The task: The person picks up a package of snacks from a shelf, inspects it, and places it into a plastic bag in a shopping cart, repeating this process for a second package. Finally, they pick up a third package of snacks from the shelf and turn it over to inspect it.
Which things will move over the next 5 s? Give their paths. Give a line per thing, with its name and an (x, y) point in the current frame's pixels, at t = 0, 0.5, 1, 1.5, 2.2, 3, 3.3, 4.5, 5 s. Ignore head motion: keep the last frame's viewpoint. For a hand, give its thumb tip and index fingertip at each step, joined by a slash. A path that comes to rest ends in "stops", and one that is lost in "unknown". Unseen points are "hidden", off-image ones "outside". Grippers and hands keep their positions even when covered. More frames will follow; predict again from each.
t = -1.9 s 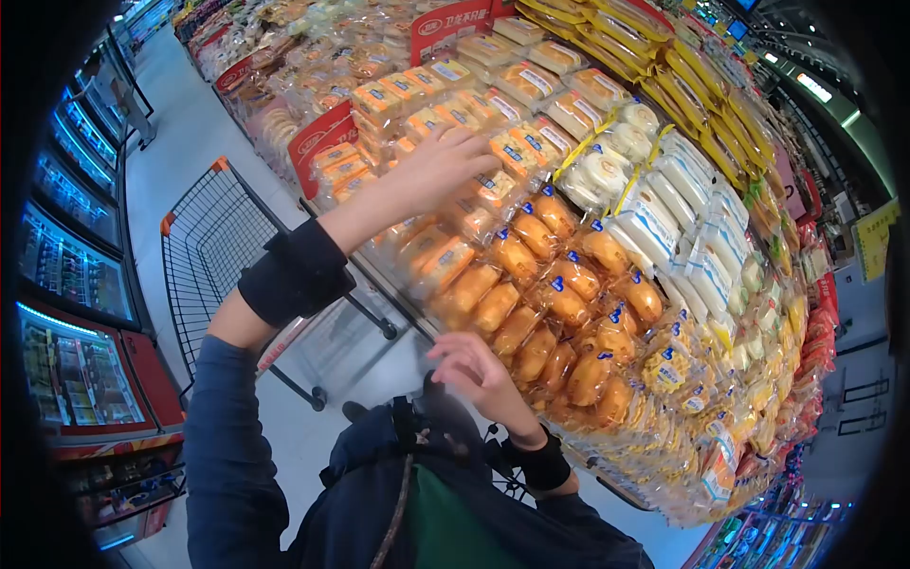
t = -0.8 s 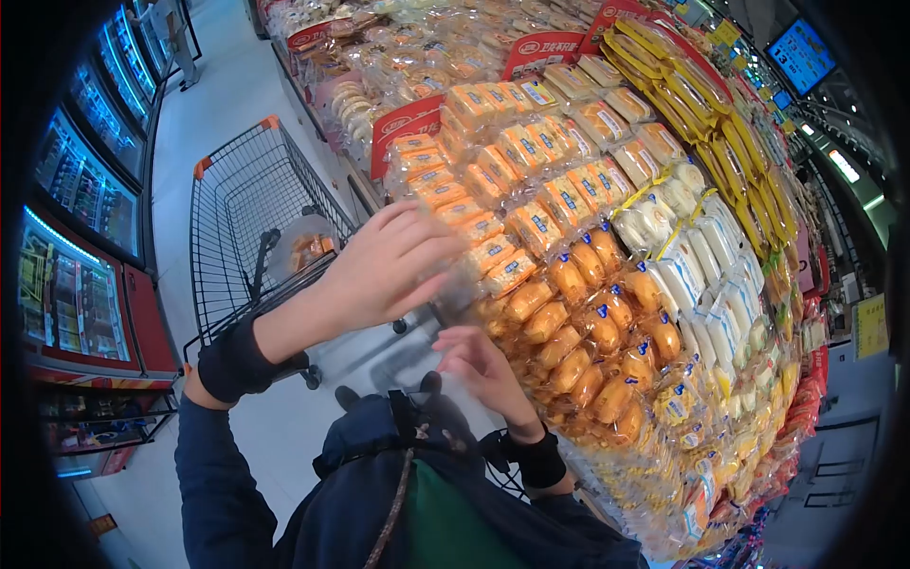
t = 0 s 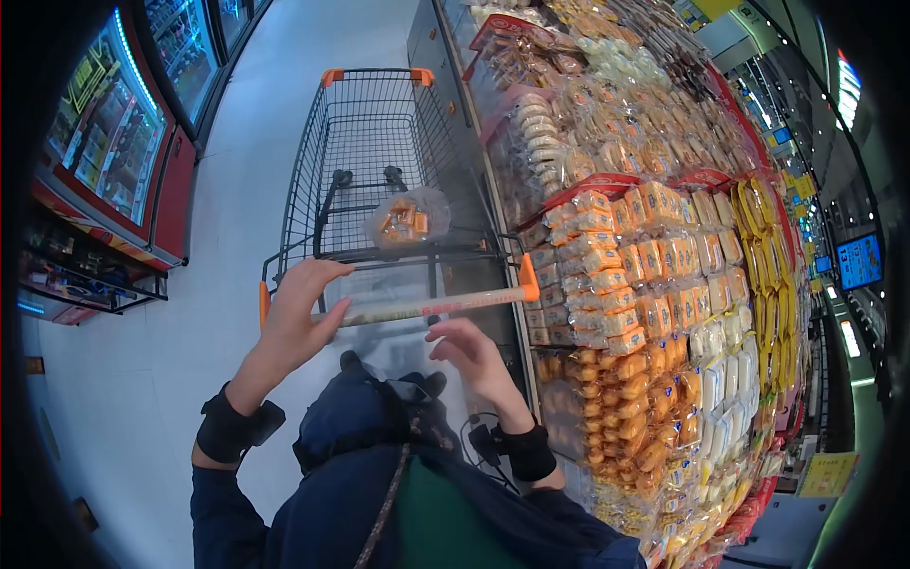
orange-and-clear wrapped snack cake with blue label: hidden hidden hidden hidden (396, 212) (408, 201) (409, 202) (589, 383) (629, 429)
left hand: (344, 303)/(346, 271) (270, 300)/(266, 268) (275, 232)/(274, 205) (306, 194)/(309, 176) (325, 193)/(328, 178) (307, 205)/(311, 180) (305, 246)/(306, 208) (566, 393)/(578, 356) (597, 443)/(626, 407)
right hand: (442, 351)/(433, 330) (410, 272)/(406, 264) (403, 208)/(401, 204) (391, 222)/(386, 216) (396, 212)/(396, 205) (410, 212)/(417, 211) (422, 218)/(424, 200) (587, 405)/(617, 367) (623, 443)/(660, 420)

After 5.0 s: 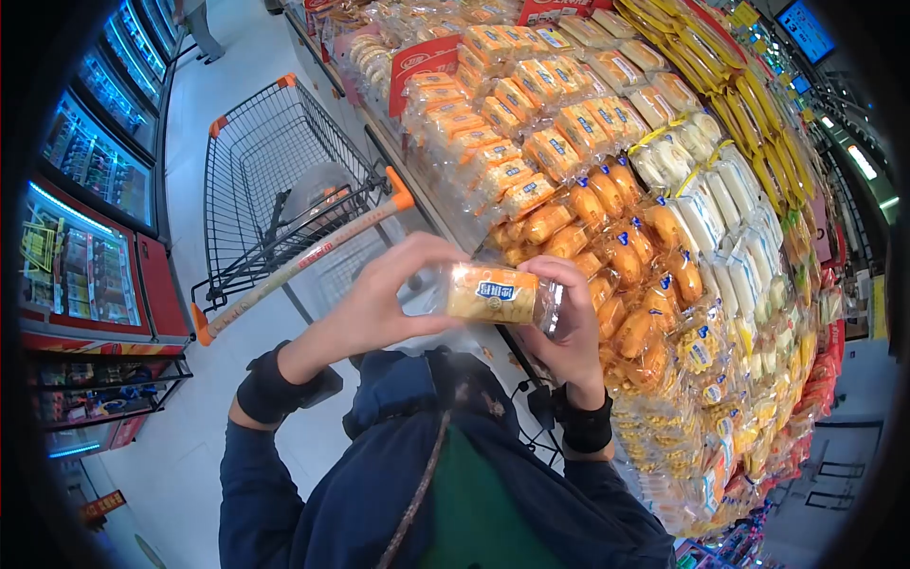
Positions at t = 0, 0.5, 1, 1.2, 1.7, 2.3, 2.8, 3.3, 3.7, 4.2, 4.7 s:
orange-and-clear wrapped snack cake with blue label: (492, 293) (499, 305) (504, 351) (488, 313) (522, 289) (505, 320) (507, 322) (494, 302) (549, 154) (563, 155) (573, 152)
left hand: (450, 328)/(461, 262) (456, 329)/(476, 335) (461, 361)/(483, 391) (463, 351)/(460, 299) (495, 338)/(510, 324) (464, 335)/(467, 295) (502, 352)/(525, 299) (488, 306)/(528, 266) (534, 144)/(568, 117) (550, 139)/(580, 123) (555, 141)/(582, 124)
right hand: (514, 320)/(532, 263) (515, 360)/(538, 279) (527, 391)/(539, 307) (532, 373)/(541, 292) (518, 339)/(514, 287) (534, 325)/(528, 304) (533, 328)/(532, 302) (528, 302)/(528, 273) (570, 263)/(577, 233) (566, 259)/(575, 233) (561, 255)/(569, 235)

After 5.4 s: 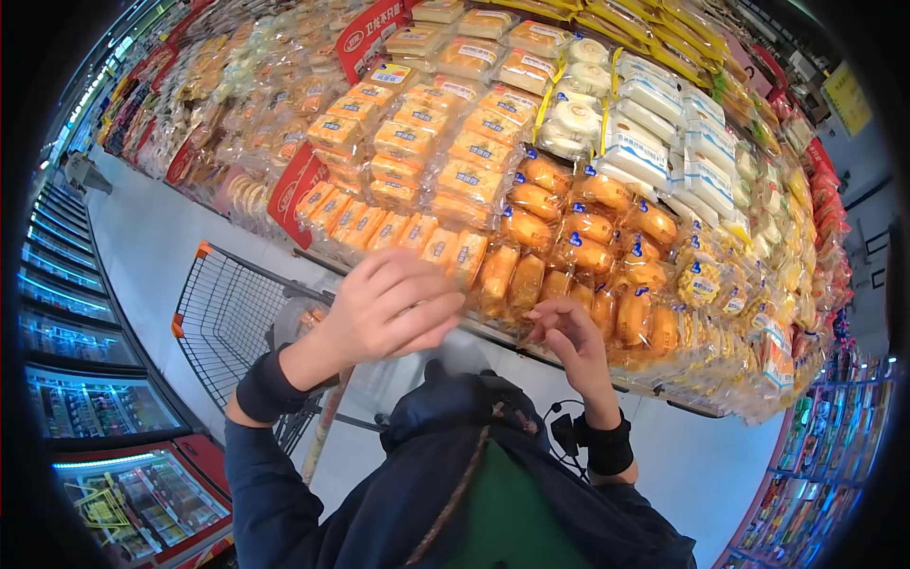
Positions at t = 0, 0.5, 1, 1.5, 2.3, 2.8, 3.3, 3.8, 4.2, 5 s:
orange-and-clear wrapped snack cake with blue label: hidden hidden hidden hidden hidden hidden hidden (269, 343) (289, 349) (213, 533)
left hand: (446, 316)/(455, 297) (462, 358)/(463, 331) (415, 416)/(401, 396) (296, 475)/(279, 461) (241, 491)/(225, 482) (222, 460)/(212, 451) (229, 447)/(220, 437) (228, 445)/(219, 435) (218, 452)/(206, 442) (256, 528)/(214, 518)
right hand: (546, 332)/(538, 311) (551, 359)/(542, 341) (510, 398)/(490, 388) (355, 434)/(343, 429) (259, 376)/(259, 373) (295, 355)/(293, 350) (282, 351)/(283, 346) (276, 356)/(275, 351) (304, 356)/(301, 348) (254, 517)/(209, 513)

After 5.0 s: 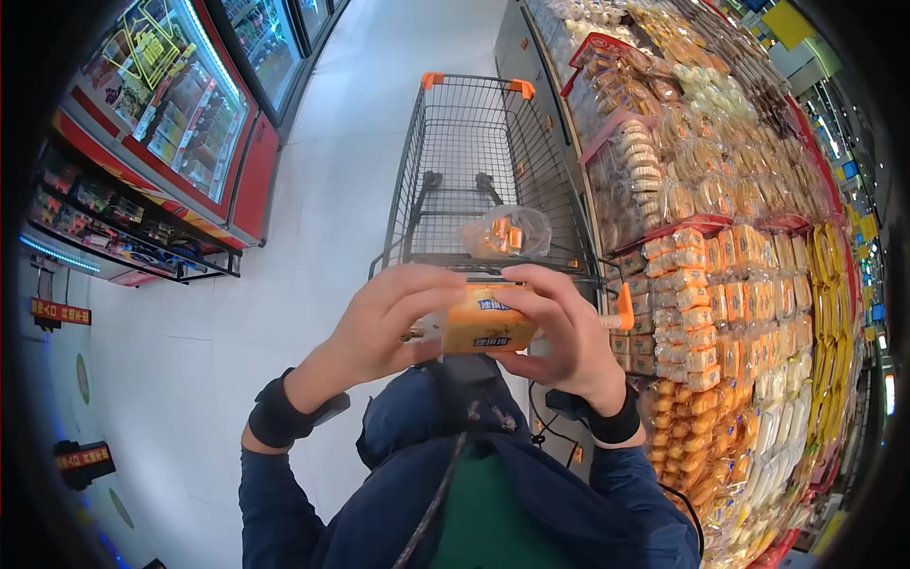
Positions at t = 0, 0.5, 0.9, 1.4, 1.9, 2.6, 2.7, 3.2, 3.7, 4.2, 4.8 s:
orange-and-clear wrapped snack cake with blue label: (488, 319) (517, 352) (614, 382) (657, 434) (748, 315) (764, 240) stops
left hand: (443, 345)/(460, 287) (482, 385)/(492, 333) (595, 396)/(639, 358) (660, 448)/(693, 432) (758, 324)/(782, 319) (766, 245)/(784, 254) (765, 244)/(783, 253) (772, 247)/(790, 255) (772, 371)/(789, 376) (675, 381)/(696, 368) (505, 321)/(525, 293)
right hand: (500, 350)/(501, 289) (537, 387)/(567, 332) (639, 415)/(675, 383) (670, 462)/(699, 437) (699, 440)/(723, 416) (721, 402)/(736, 387) (721, 402)/(736, 386) (721, 409)/(736, 394) (709, 441)/(722, 425) (673, 450)/(681, 433) (601, 382)/(602, 364)

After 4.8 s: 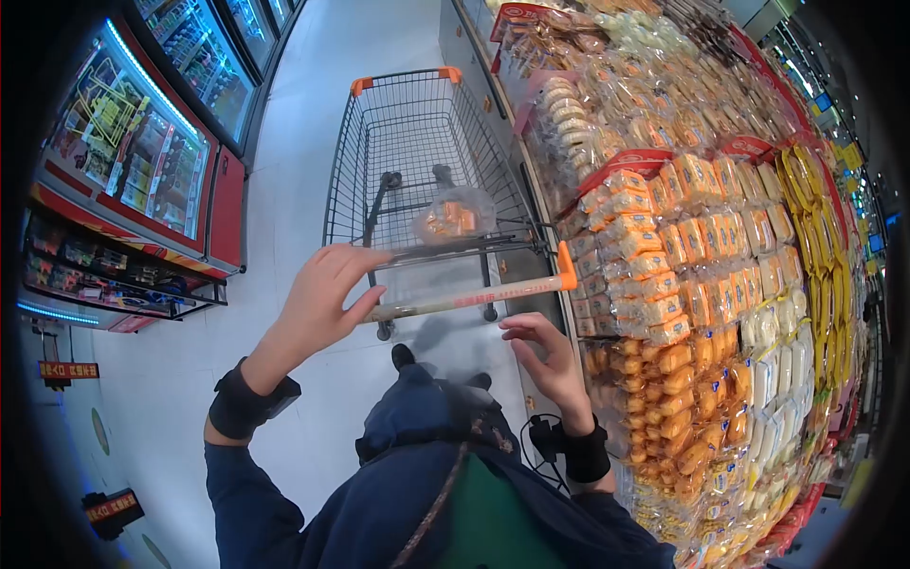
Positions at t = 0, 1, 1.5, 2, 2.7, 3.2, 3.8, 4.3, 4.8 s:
orange-and-clear wrapped snack cake with blue label: hidden hidden hidden hidden (436, 202) (444, 211) (390, 182) (312, 249) (319, 273)
left hand: (376, 291)/(385, 260) (283, 228)/(286, 206) (302, 208)/(306, 192) (339, 189)/(344, 178) (351, 192)/(356, 180) (338, 189)/(342, 175) (326, 225)/(329, 192) (294, 274)/(304, 241) (287, 284)/(300, 261)
right hand: (513, 345)/(509, 325) (443, 192)/(441, 184) (444, 231)/(444, 225) (426, 206)/(433, 201) (423, 201)/(432, 199) (436, 213)/(437, 202) (392, 208)/(381, 159) (324, 272)/(323, 192) (338, 274)/(342, 221)

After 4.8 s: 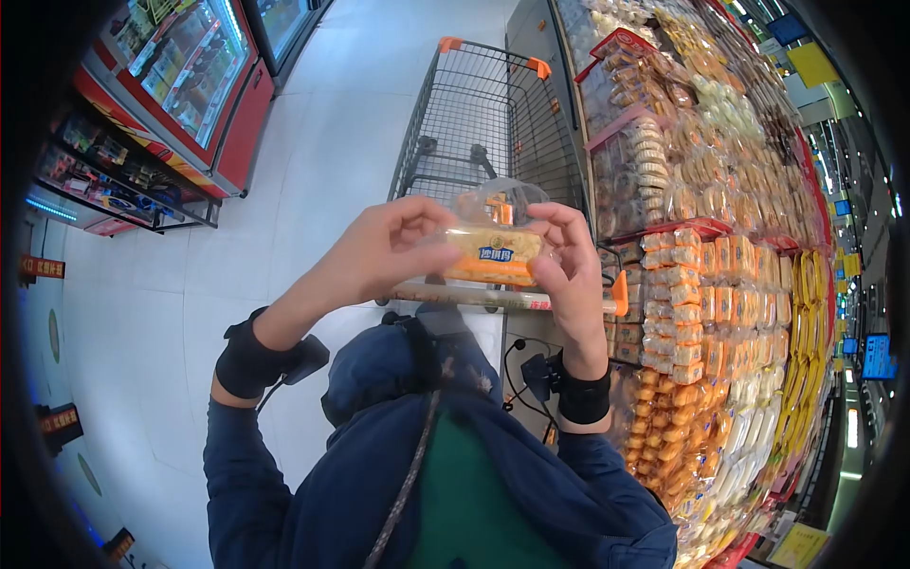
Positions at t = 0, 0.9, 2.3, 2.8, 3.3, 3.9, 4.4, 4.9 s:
orange-and-clear wrapped snack cake with blue label: (492, 256) (506, 292) (678, 342) (748, 242) stops
left hand: (453, 259)/(454, 231) (460, 306)/(503, 271) (704, 358)/(732, 353) (762, 260)/(779, 265) (757, 258)/(773, 268) (778, 304)/(788, 305) (710, 325)/(723, 323) (666, 325)/(680, 315)
right hand: (521, 267)/(532, 208) (536, 318)/(559, 273) (691, 420)/(711, 400) (702, 405)/(715, 390) unknown

